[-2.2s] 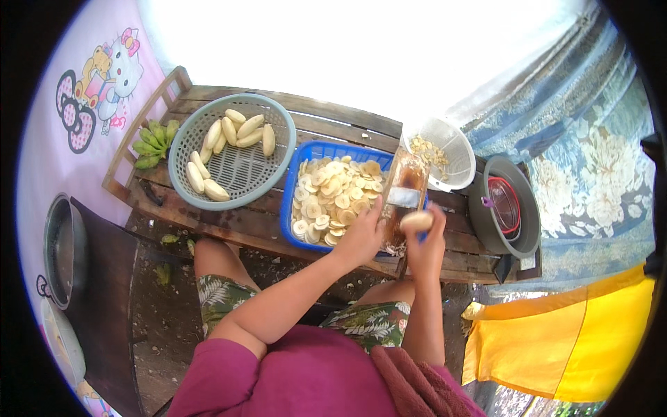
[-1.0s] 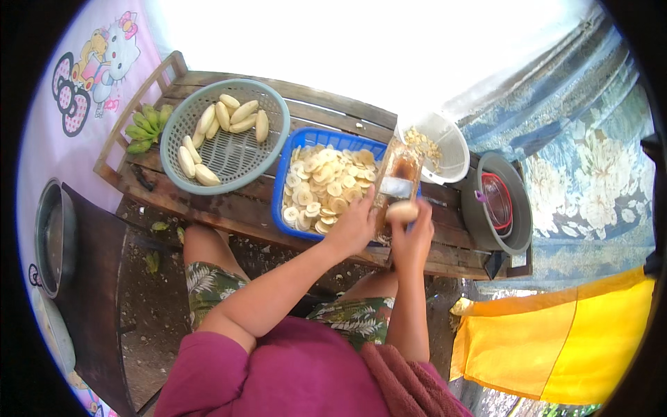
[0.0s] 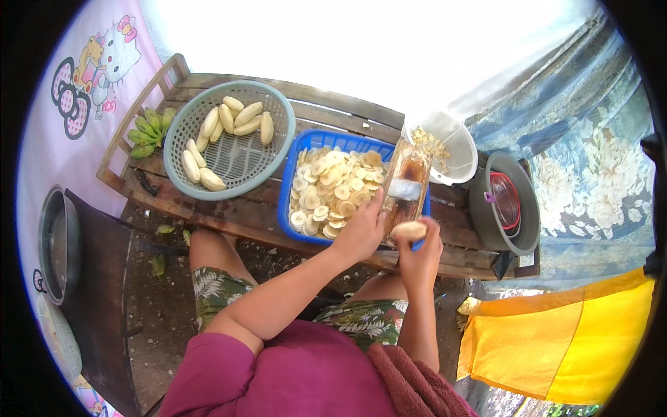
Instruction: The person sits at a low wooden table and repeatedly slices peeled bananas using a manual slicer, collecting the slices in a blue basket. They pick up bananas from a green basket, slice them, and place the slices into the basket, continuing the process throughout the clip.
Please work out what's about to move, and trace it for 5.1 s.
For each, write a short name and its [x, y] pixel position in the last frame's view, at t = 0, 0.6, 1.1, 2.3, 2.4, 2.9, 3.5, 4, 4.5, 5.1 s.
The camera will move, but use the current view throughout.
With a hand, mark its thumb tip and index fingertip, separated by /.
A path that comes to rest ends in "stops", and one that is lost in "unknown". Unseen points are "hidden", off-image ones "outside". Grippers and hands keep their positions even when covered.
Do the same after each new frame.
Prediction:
peeled banana: [409, 231] [414, 202] [408, 222] [420, 168] [424, 157] [423, 161] [421, 169] [409, 226] [409, 218] [403, 229]
right hand: [400, 226]/[420, 210] [405, 205]/[425, 191] [403, 220]/[422, 204] [409, 176]/[427, 165] [413, 165]/[430, 155] [411, 169]/[430, 158] [411, 171]/[432, 159] [405, 228]/[423, 211] [405, 217]/[422, 202] [396, 229]/[412, 213]

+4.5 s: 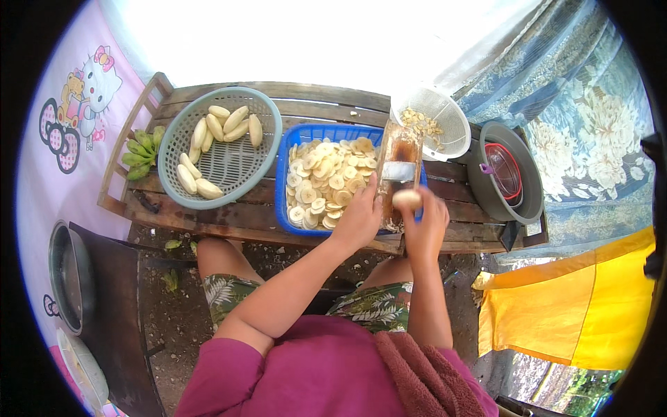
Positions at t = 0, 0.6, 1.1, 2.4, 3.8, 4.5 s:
peeled banana: [406, 199] [402, 211] [403, 205] [413, 145] [392, 183] [392, 194]
right hand: [403, 199]/[418, 182] [396, 212]/[410, 194] [400, 205]/[414, 187] [407, 151]/[419, 139] [390, 183]/[399, 166] [395, 193]/[399, 178]

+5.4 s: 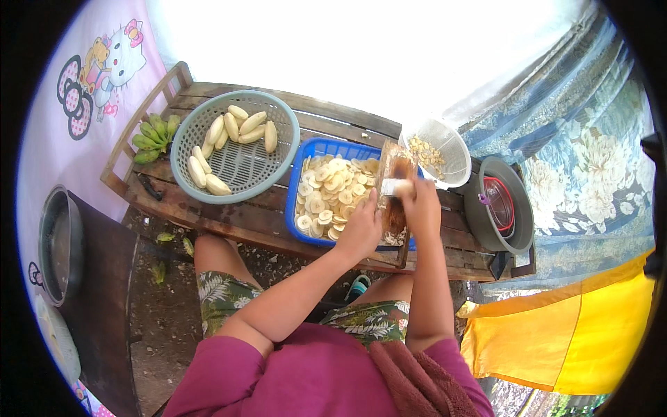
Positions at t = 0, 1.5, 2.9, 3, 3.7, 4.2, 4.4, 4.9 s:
peeled banana: [403, 188] [408, 167] [409, 239] [410, 236] [424, 182] [420, 188] [418, 201] [418, 196]
wooden slicer with metal blade: [394, 188] [397, 190] [415, 203] [416, 202] [411, 201] stops
left hand: [378, 214]/[370, 190] [379, 216]/[372, 191] [392, 224]/[389, 199] stops
right hand: [402, 192]/[410, 179] [407, 172]/[414, 159] [411, 233]/[418, 221] [409, 239]/[417, 227] [424, 184]/[429, 175] [419, 194]/[426, 183] [416, 206]/[423, 194] [413, 202]/[421, 191]

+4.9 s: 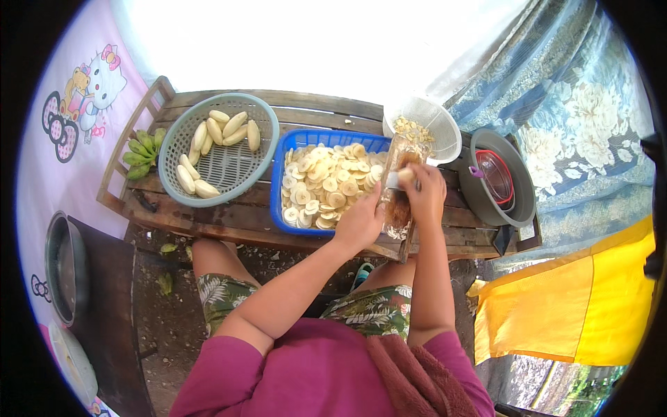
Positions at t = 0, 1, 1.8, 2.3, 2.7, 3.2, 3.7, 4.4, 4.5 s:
peeled banana: [406, 175] [409, 165] [399, 218] [400, 218] [405, 177] [408, 170] [406, 165] [398, 205] [397, 212]
right hand: [402, 182]/[409, 169] [407, 170]/[413, 157] [397, 224]/[403, 207] [398, 223]/[403, 206] [403, 182]/[409, 169] [402, 178]/[407, 162] [401, 169]/[407, 157] [394, 211]/[400, 197] [394, 218]/[398, 203]

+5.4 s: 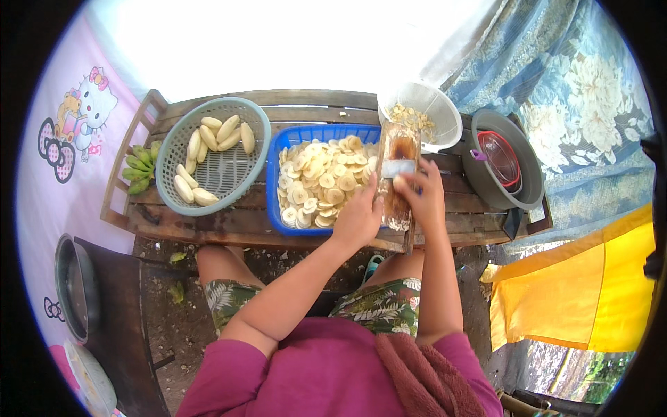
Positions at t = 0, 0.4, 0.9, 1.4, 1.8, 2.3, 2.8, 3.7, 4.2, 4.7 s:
peeled banana: [399, 182] [398, 204] [404, 151] [405, 150] [405, 149] [397, 189] [398, 184] [403, 157] [403, 167] [403, 170]
left hand: [379, 201]/[370, 176] [380, 200]/[370, 175] [390, 201]/[388, 171] [398, 214]/[397, 197] [369, 172]/[369, 172] [379, 194]/[370, 175] stops
right hand: [399, 187]/[404, 174] [400, 210]/[405, 196] [401, 152]/[407, 144] [401, 152]/[406, 143] [402, 151]/[408, 143] [398, 194]/[403, 182] [397, 189]/[401, 175] [400, 159]/[404, 148] [399, 169]/[404, 161] [401, 174]/[405, 165]

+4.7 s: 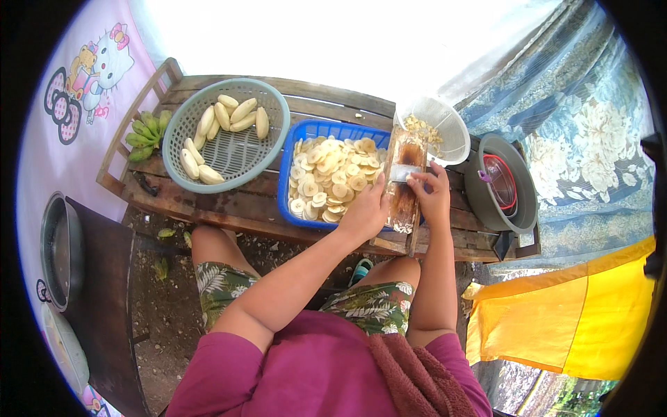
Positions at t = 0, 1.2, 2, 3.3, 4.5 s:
wooden slicer with metal blade: [404, 174] [405, 173] [406, 174] [404, 176] [377, 164]
peeled banana: [189, 164] [189, 164] [189, 164] [419, 178] [389, 194]
left hand: [386, 197]/[378, 175] [386, 195]/[378, 174] [338, 159]/[331, 138] [403, 172]/[385, 153] [358, 192]/[349, 168]
right hand: [408, 183]/[413, 174] [406, 192]/[410, 185] [440, 129]/[440, 123] [408, 187]/[433, 158] [382, 205]/[401, 171]

